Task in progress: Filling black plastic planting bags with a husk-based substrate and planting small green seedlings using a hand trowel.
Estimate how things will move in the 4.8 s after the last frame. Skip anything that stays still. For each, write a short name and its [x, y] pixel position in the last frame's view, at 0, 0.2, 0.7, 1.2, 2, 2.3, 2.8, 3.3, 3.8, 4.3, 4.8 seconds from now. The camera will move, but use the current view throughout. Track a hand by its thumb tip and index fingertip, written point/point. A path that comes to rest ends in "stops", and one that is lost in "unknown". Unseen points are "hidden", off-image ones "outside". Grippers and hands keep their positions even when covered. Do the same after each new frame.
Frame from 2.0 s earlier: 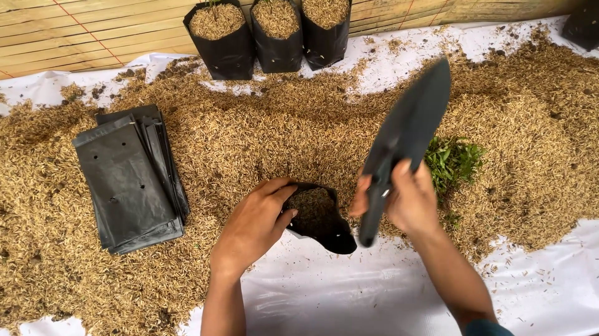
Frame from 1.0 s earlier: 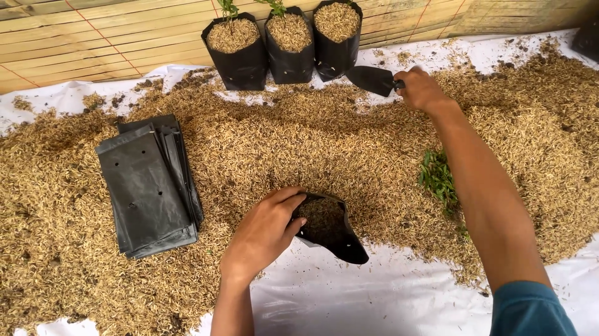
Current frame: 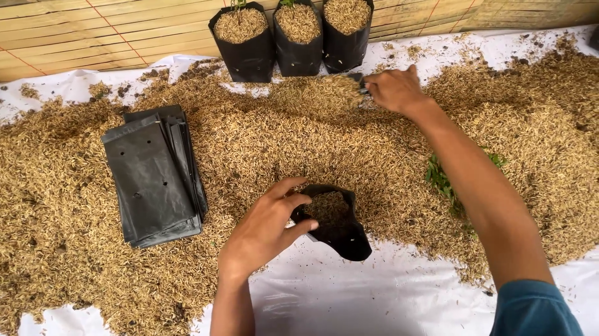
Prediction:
dark hand trowel: [352, 86] [384, 83] [394, 129] [368, 186] [402, 86] [363, 100] [339, 100] [417, 77] [394, 98] [366, 93] [377, 76]
open black plastic planting bag: [332, 220] [331, 220] [338, 212] [343, 214] [336, 225] stops
left hand: [305, 226]/[310, 204] [308, 252]/[314, 222] [310, 239]/[307, 239] [312, 239]/[310, 236] [298, 230]/[303, 221] [301, 230]/[305, 213] [302, 228]/[303, 210] [304, 229]/[300, 208] stops
right hand: [372, 87]/[369, 82] [400, 79]/[403, 86] [419, 125]/[408, 121] [406, 177]/[376, 159] [426, 83]/[424, 79] [376, 95]/[373, 94] [354, 103]/[352, 98] [438, 74]/[434, 61] [409, 95]/[407, 94] [385, 98]/[373, 89] [407, 79]/[393, 62]

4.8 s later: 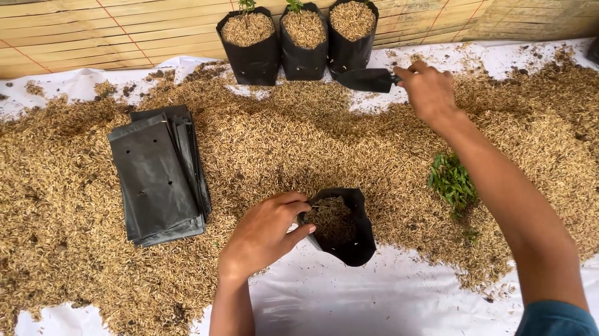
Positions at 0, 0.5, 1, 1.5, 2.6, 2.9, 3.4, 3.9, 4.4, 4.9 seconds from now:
dark hand trowel: [379, 80] [323, 104] [349, 98] [322, 80] [294, 96] [318, 83] [325, 88] [300, 88] [332, 104] [350, 96]
right hand: [408, 83]/[395, 67] [340, 106]/[328, 100] [366, 96]/[361, 85] [352, 86]/[333, 66] [328, 100]/[298, 87] [359, 91]/[334, 71] [367, 92]/[337, 79] [339, 90]/[309, 77] [364, 103]/[342, 96] [384, 105]/[365, 94]

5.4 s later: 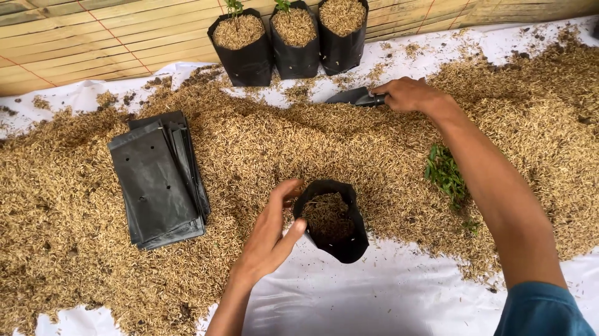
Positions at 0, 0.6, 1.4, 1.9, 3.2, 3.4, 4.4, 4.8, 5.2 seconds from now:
dark hand trowel: [361, 97] [358, 98] [401, 119] [363, 178] [382, 106] [396, 96] [409, 140] [463, 193] [382, 223]
open black plastic planting bag: [332, 219] [339, 211] [342, 201] [343, 201] [347, 213] [345, 199] [349, 212] [345, 215] [342, 217]
left hand: [306, 218]/[298, 182] [344, 240]/[307, 188] [347, 236]/[311, 180] [347, 237]/[309, 183] [348, 237]/[323, 185] [344, 237]/[318, 184] [350, 242]/[320, 182] [354, 249]/[319, 183] [352, 252]/[320, 186]
right hand: [388, 100]/[378, 93] [371, 100]/[369, 96] [423, 110]/[420, 120] [362, 167]/[361, 145] [403, 98]/[405, 99] [417, 90]/[418, 89] [422, 162]/[419, 138] [443, 191]/[420, 178] [384, 218]/[370, 213]

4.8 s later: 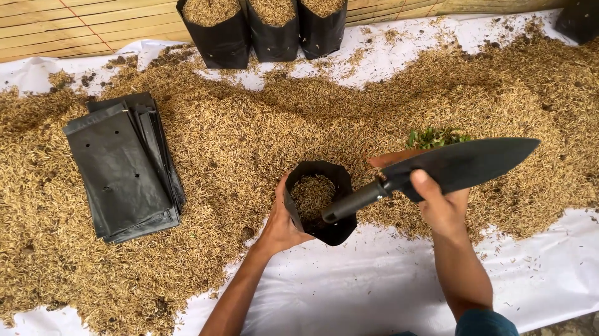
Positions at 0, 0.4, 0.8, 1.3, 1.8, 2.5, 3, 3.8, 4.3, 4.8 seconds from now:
dark hand trowel: [432, 173] [356, 205] [368, 194] [341, 189] [361, 191] [357, 203] [379, 201] [371, 186] [347, 203] [358, 225]
left hand: [329, 234]/[294, 170] [327, 238]/[294, 173] [329, 234]/[295, 170] [324, 233]/[291, 171] [325, 236]/[291, 172] [328, 237]/[295, 173] [326, 240]/[290, 173] [294, 176]/[295, 157] [285, 185]/[290, 171] [295, 245]/[303, 221]
right hand: [414, 171]/[393, 160] [358, 200]/[344, 196] [365, 192]/[358, 193] [344, 190]/[336, 185] [358, 188]/[352, 185] [359, 203]/[347, 198] [380, 200]/[370, 196] [370, 181]/[361, 178] [349, 202]/[338, 198] [359, 230]/[341, 217]

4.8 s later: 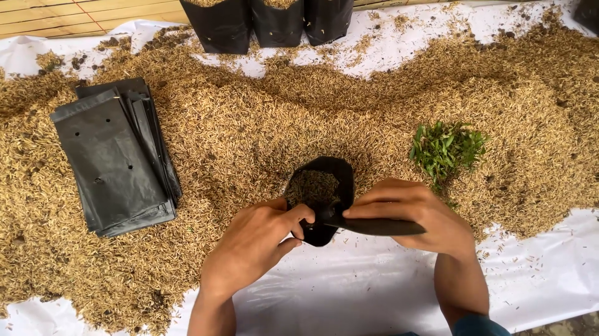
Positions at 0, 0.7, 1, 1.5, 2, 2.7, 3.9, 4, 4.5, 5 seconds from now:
dark hand trowel: [365, 223] [355, 217] [364, 217] [377, 213] [375, 201] [350, 217] [360, 210] [359, 194] [364, 183] [346, 199]
left hand: [298, 242]/[308, 218] [307, 237]/[311, 215] [300, 244]/[311, 212] [320, 225]/[317, 215] [314, 187]/[307, 170] [311, 182]/[309, 164] [310, 185]/[307, 166] [308, 183]/[305, 165] [306, 185]/[308, 166] [300, 184]/[303, 169]
right hand: [366, 228]/[347, 214] [359, 225]/[340, 205] [365, 218]/[349, 210] [380, 216]/[369, 206] [375, 199]/[364, 194] [348, 212]/[333, 202] [361, 205]/[348, 204] [362, 195]/[353, 192] [365, 181]/[355, 177] [340, 208]/[340, 199]

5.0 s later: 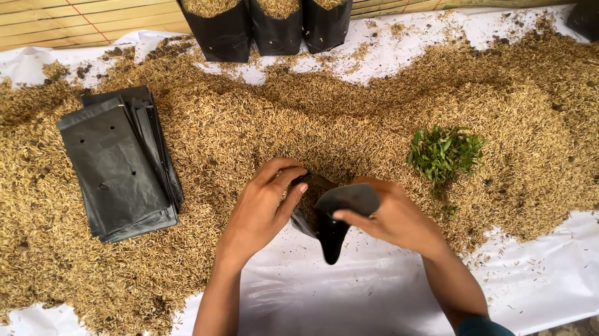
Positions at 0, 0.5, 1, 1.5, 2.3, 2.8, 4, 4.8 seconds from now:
dark hand trowel: [344, 203] [429, 148] [377, 71] [327, 86] [373, 91] [352, 173] [337, 84] [358, 166]
left hand: [300, 188]/[303, 174] [292, 187]/[297, 173] [290, 186]/[295, 173] [290, 186]/[293, 171] [287, 227]/[292, 224] [286, 230]/[293, 224] [300, 218]/[292, 208] [293, 233]/[293, 231]
right hand: [339, 212]/[339, 203] [416, 148]/[413, 140] [395, 90]/[393, 77] [343, 100]/[335, 95] [402, 90]/[391, 84] [382, 159]/[364, 140] [355, 85]/[351, 83] [376, 166]/[378, 155]

